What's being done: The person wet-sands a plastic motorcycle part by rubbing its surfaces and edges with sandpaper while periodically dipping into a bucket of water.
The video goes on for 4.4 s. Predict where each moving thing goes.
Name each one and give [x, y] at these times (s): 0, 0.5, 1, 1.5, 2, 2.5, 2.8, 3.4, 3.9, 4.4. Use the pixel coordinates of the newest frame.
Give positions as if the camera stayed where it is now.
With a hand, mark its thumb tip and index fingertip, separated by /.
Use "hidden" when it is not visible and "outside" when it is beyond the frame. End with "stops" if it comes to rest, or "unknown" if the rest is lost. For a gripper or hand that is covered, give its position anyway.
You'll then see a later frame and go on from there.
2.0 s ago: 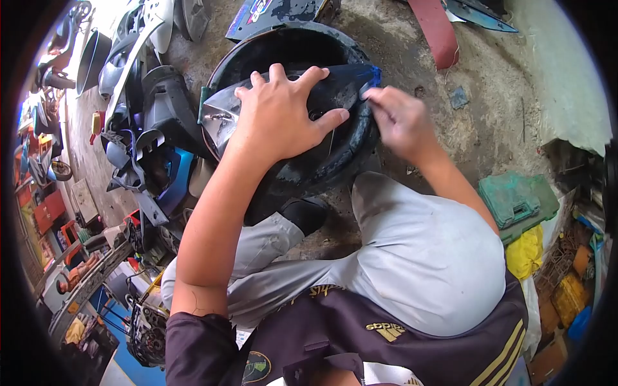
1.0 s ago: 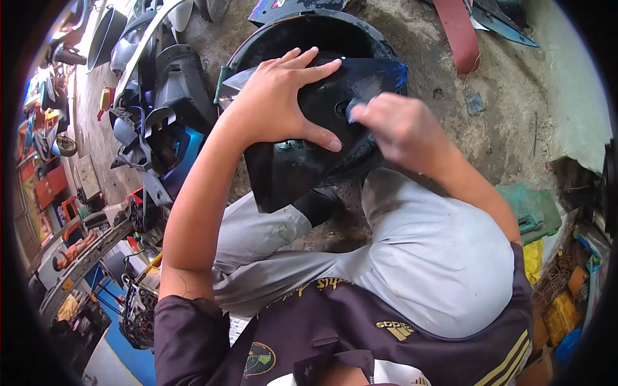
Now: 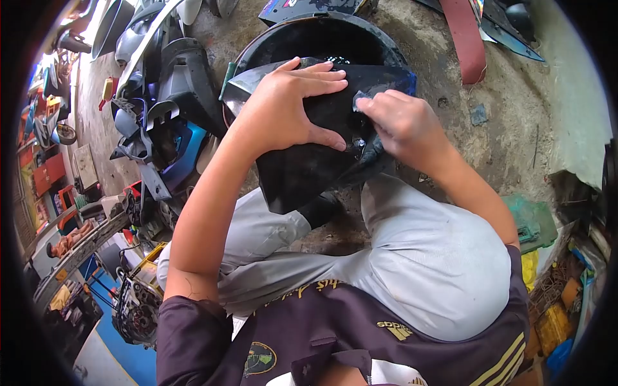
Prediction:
small blue-grey sandpaper piece: [360, 101] [359, 98] [364, 119] [368, 103] [374, 82] [374, 68] [376, 65] [392, 106] [389, 90] [397, 85]
left hand: [332, 143]/[342, 84] [336, 142]/[343, 85] [337, 142]/[342, 85] [339, 144]/[343, 87] [339, 146]/[344, 91] [340, 149]/[339, 93] [340, 148]/[341, 91] [351, 141]/[369, 99] [367, 138]/[378, 88] [367, 138]/[377, 90]
right hand: [377, 112]/[366, 101] [376, 112]/[360, 100] [379, 130]/[367, 121] [383, 113]/[374, 99] [382, 89]/[377, 82] [384, 72]/[379, 68] [384, 73]/[377, 68] [400, 119]/[395, 106] [398, 102]/[392, 92] [407, 96]/[401, 85]

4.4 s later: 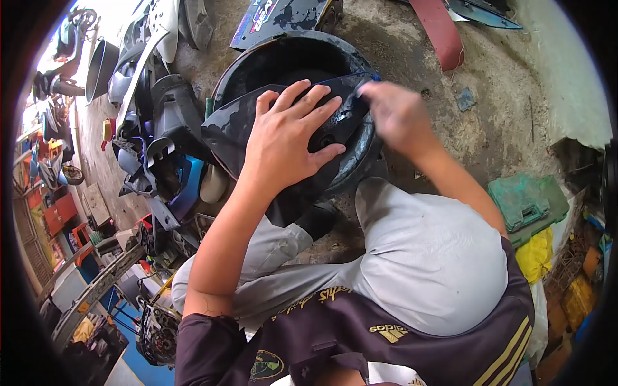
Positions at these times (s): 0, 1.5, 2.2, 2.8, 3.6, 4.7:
small blue-grey sandpaper piece: [360, 90] [368, 71] [371, 74] [380, 75] [391, 74] [375, 80]
left hand: [337, 149]/[337, 101] [336, 146]/[335, 100] [336, 149]/[334, 101] [343, 144]/[348, 95] [343, 142]/[354, 98] unknown
right hand: [373, 99]/[364, 89] [379, 78]/[369, 68] [380, 85]/[372, 76] [387, 81]/[380, 72] [389, 81]/[387, 77] [380, 85]/[376, 75]

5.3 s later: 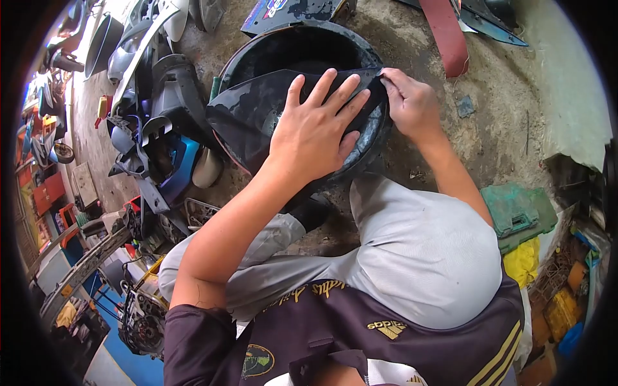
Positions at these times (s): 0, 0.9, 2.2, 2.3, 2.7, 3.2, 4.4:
small blue-grey sandpaper piece: [381, 74] [379, 79] hidden hidden [405, 65] [390, 86] [386, 80]
left hand: [352, 132]/[366, 92] [352, 132]/[364, 93] [347, 127]/[353, 102] unknown
right hand: [391, 76]/[388, 68] [383, 84]/[379, 76] [406, 66]/[405, 53] [411, 65]/[410, 48] [390, 79]/[403, 50] [389, 89]/[390, 82] [387, 97]/[389, 84]

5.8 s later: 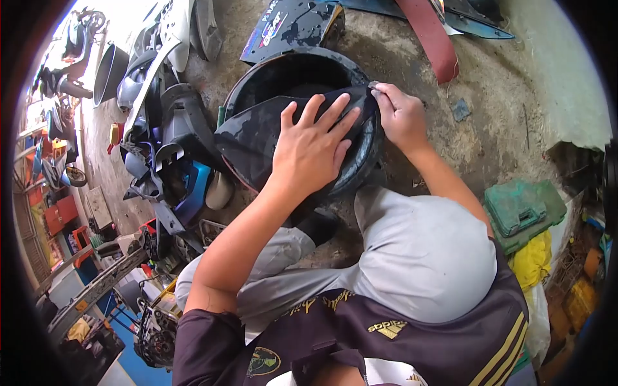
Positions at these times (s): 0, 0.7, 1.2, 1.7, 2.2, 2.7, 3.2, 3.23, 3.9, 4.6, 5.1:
small blue-grey sandpaper piece: [373, 88] [372, 85] [373, 85] [364, 99] [373, 86] [365, 96] [368, 93] [375, 87] [372, 85] [365, 84] [365, 84]
right hand: [378, 97]/[376, 91] [376, 94]/[373, 87] [377, 90]/[375, 82] [372, 96]/[369, 90] [376, 89]/[373, 82] [376, 102]/[368, 93] [380, 103]/[371, 93] [381, 101]/[372, 91] [378, 93]/[371, 83] [373, 88]/[367, 81] [370, 84]/[363, 77]

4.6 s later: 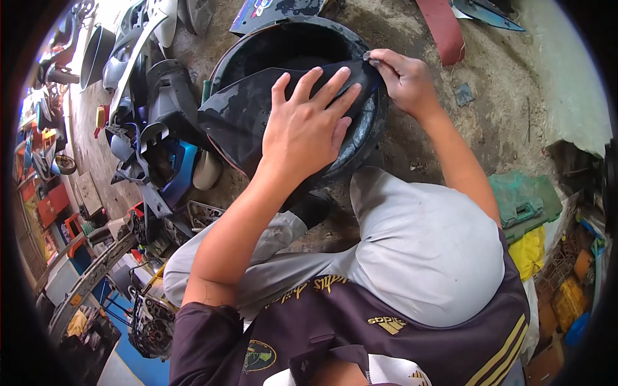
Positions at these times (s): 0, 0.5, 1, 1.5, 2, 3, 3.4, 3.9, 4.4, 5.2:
small blue-grey sandpaper piece: [369, 58] [369, 58] [383, 63] [380, 66] [381, 69] [397, 56] [381, 62] [383, 67] [373, 80] [380, 68]
right hand: [377, 63]/[371, 55] [374, 58]/[367, 51] [387, 63]/[380, 55] [386, 69]/[380, 60] [386, 74]/[382, 66] [395, 63]/[393, 55] [386, 67]/[381, 60] [386, 78]/[382, 68] [379, 90]/[373, 80] [384, 79]/[378, 70]

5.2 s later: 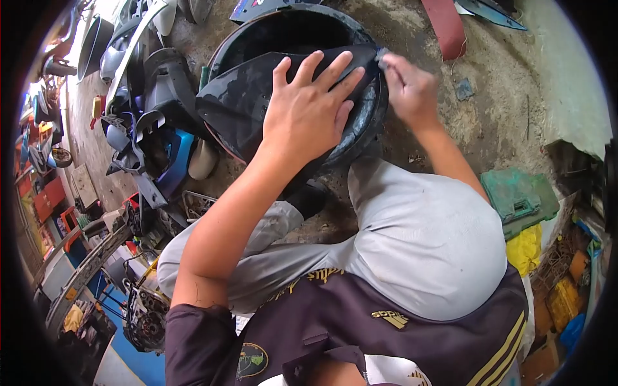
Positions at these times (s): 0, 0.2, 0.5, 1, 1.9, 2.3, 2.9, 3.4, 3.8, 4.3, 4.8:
small blue-grey sandpaper piece: [382, 57] [375, 67] [384, 54] [384, 53] [380, 56] [377, 68] [380, 47] [378, 48] [385, 48] [377, 57] [379, 61]
right hand: [386, 68]/[381, 59] [380, 73]/[377, 63] [382, 62]/[381, 55] [385, 53]/[385, 52] [379, 48]/[381, 49] [379, 64]/[378, 65] [381, 50]/[382, 50] [378, 50]/[377, 51] [385, 46]/[384, 49] [379, 55]/[377, 54] [381, 63]/[380, 61]

